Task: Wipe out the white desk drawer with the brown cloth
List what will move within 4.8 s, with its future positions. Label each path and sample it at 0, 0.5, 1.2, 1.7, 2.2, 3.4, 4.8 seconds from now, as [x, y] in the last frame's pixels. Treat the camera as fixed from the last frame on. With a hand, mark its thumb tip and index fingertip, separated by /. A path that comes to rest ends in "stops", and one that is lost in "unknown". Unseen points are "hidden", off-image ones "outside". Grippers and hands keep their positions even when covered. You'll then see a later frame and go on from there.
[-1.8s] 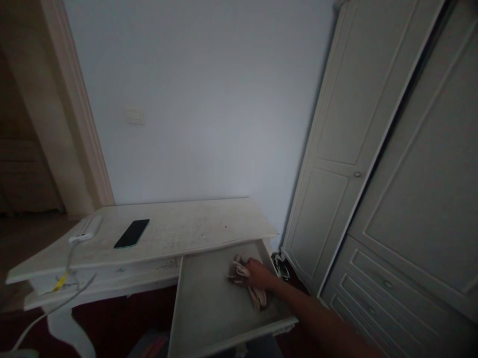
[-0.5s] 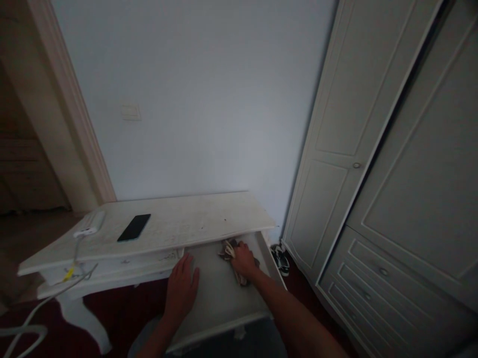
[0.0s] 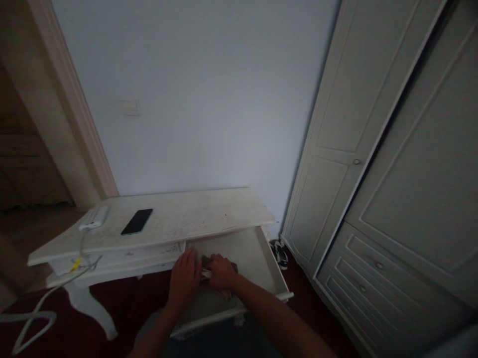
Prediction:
brown cloth: [215, 271] [211, 293] [201, 300] [243, 293] [272, 255] [221, 286] [238, 256]
left hand: [199, 262]/[197, 252] [198, 265]/[200, 255] [198, 266]/[201, 260] [200, 263]/[199, 254] [201, 263]/[201, 256] [197, 270]/[203, 266] unknown
right hand: [204, 282]/[205, 272] [201, 306]/[199, 290] [203, 315]/[197, 296] [236, 303]/[235, 290] [245, 258]/[246, 249] [227, 303]/[215, 294] [236, 264]/[233, 256]

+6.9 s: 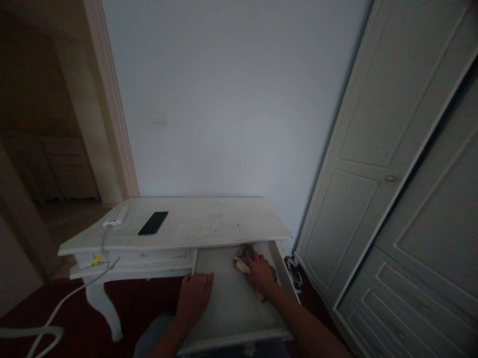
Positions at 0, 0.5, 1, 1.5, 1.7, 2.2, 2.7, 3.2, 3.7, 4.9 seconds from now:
brown cloth: [251, 267] [217, 276] [221, 282] [246, 276] [243, 274] [229, 277] [251, 271] [235, 284] [238, 282] [196, 273]
left hand: [208, 276]/[210, 281] [207, 276]/[211, 278] [205, 282]/[210, 276] [204, 278]/[208, 278] [203, 279]/[208, 279] [202, 279]/[207, 278] [207, 275]/[210, 282] [228, 304]/[237, 288] [235, 305]/[246, 281] [196, 273]/[186, 255]
right hand: [247, 274]/[243, 255] [205, 287]/[205, 275] [211, 295]/[210, 276] [238, 277]/[238, 264] [235, 283]/[237, 262] [218, 282]/[219, 266] [243, 271]/[242, 258] [234, 308]/[228, 273] [259, 338]/[258, 325] [260, 334]/[261, 332]

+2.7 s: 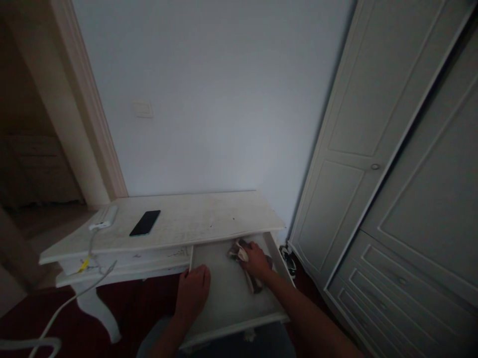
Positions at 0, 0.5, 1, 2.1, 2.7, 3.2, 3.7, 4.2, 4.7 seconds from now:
brown cloth: [249, 263] [233, 277] [236, 275] [194, 270] [194, 287] [193, 278] [192, 276] [192, 263] [190, 264]
left hand: [206, 271]/[208, 277] [227, 297]/[235, 281] [234, 297]/[244, 273] [194, 270]/[182, 253] [194, 297]/[189, 268] [194, 280]/[184, 267] [195, 275]/[188, 274] [198, 254]/[189, 254] [196, 252]/[189, 260]
right hand: [241, 263]/[240, 251] [234, 299]/[227, 267] [260, 324]/[257, 312] [260, 320]/[261, 319] [259, 317]/[261, 318] stops

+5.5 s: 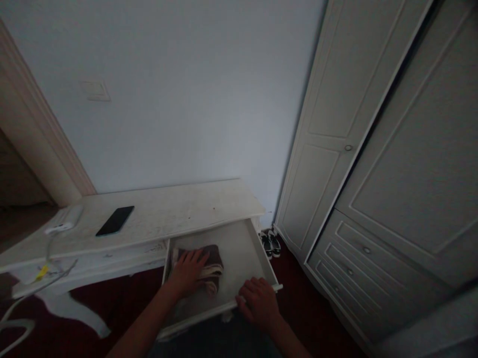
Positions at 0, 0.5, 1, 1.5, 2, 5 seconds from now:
brown cloth: [200, 266] [204, 249] [232, 238] [240, 244] [244, 278] hidden
left hand: [203, 284]/[209, 252] [211, 252]/[211, 236] [242, 239]/[244, 229] [254, 242]/[256, 241] [260, 278]/[256, 285] unknown
right hand: [238, 297]/[241, 298] [237, 299]/[242, 300] [235, 305]/[243, 302] [237, 303]/[243, 303] [242, 300]/[241, 301] [229, 279]/[239, 276]

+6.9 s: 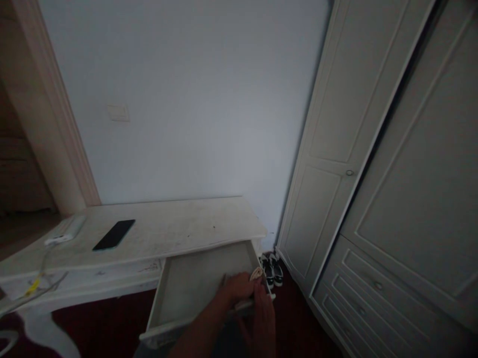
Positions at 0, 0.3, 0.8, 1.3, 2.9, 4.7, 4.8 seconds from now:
brown cloth: hidden [237, 299] [202, 307] hidden [139, 315] [190, 343] [185, 321]
right hand: [238, 312]/[257, 289] [237, 323]/[251, 301] [246, 314]/[255, 291] [241, 314]/[255, 288] [240, 312]/[252, 296] [239, 311]/[248, 304] [240, 311]/[247, 305]

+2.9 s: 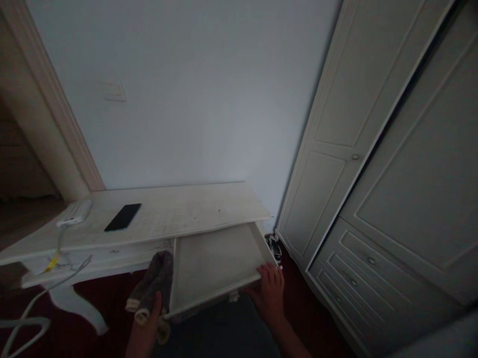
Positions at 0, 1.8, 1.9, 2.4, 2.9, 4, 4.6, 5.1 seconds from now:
brown cloth: [154, 285] [202, 307] [197, 290] [231, 254] [240, 283] [246, 298] [247, 303] hidden
left hand: [161, 292]/[157, 291] [187, 323]/[201, 304] [186, 295]/[189, 275] [246, 281]/[249, 270] [272, 337]/[270, 323] [203, 298]/[200, 295] [204, 297]/[200, 294] [209, 279]/[200, 291]
right hand: [245, 283]/[256, 270] [244, 282]/[252, 277] [245, 282]/[251, 277] [237, 282]/[236, 265] [245, 292]/[238, 267] [249, 298]/[245, 297] [247, 304]/[244, 301] unknown

